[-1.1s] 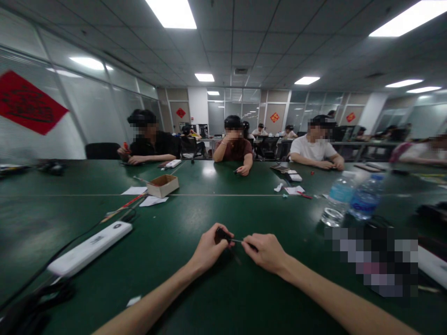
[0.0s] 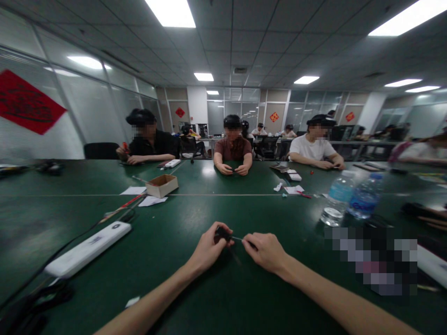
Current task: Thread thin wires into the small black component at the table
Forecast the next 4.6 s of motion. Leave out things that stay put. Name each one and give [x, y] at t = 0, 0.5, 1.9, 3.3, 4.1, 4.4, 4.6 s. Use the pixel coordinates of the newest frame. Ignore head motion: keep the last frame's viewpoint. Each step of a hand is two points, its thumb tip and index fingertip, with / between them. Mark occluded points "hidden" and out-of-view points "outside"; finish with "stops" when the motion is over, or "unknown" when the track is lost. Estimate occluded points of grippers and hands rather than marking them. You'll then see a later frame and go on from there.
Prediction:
left hand: [227, 239]/[230, 231] [228, 238]/[231, 231] [233, 240]/[235, 235] [222, 232]/[227, 229] [223, 228]/[229, 233] stops
right hand: [246, 242]/[248, 246] [246, 241]/[248, 245] [247, 243]/[246, 246] [245, 246]/[239, 239] stops

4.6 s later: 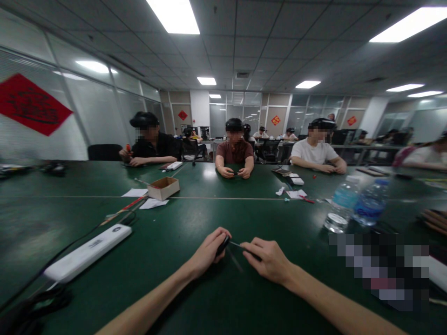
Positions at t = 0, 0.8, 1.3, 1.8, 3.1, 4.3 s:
small black component: [223, 245] [225, 237] [225, 237] [226, 238] [225, 232] [227, 239]
left hand: [225, 233]/[230, 240] [230, 238]/[233, 231] [230, 243]/[233, 227] [232, 245]/[233, 231] [226, 233]/[230, 227] [229, 240]/[234, 238]
right hand: [248, 254]/[241, 247] [249, 248]/[244, 242] [249, 248]/[245, 243] [249, 248]/[245, 244] [248, 249]/[244, 243] [250, 250]/[248, 253]

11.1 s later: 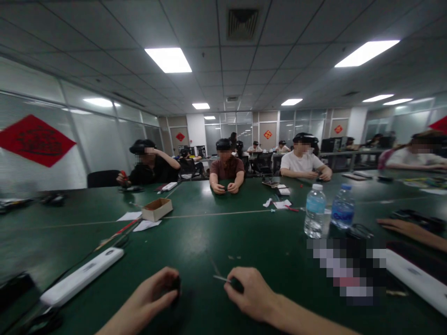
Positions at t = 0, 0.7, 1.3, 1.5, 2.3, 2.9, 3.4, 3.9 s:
small black-handled screwdriver: [231, 282] [238, 244] [237, 250] [236, 252] stops
right hand: [228, 286]/[229, 286] [236, 245]/[242, 251] [235, 250]/[241, 255] [235, 252]/[240, 255] stops

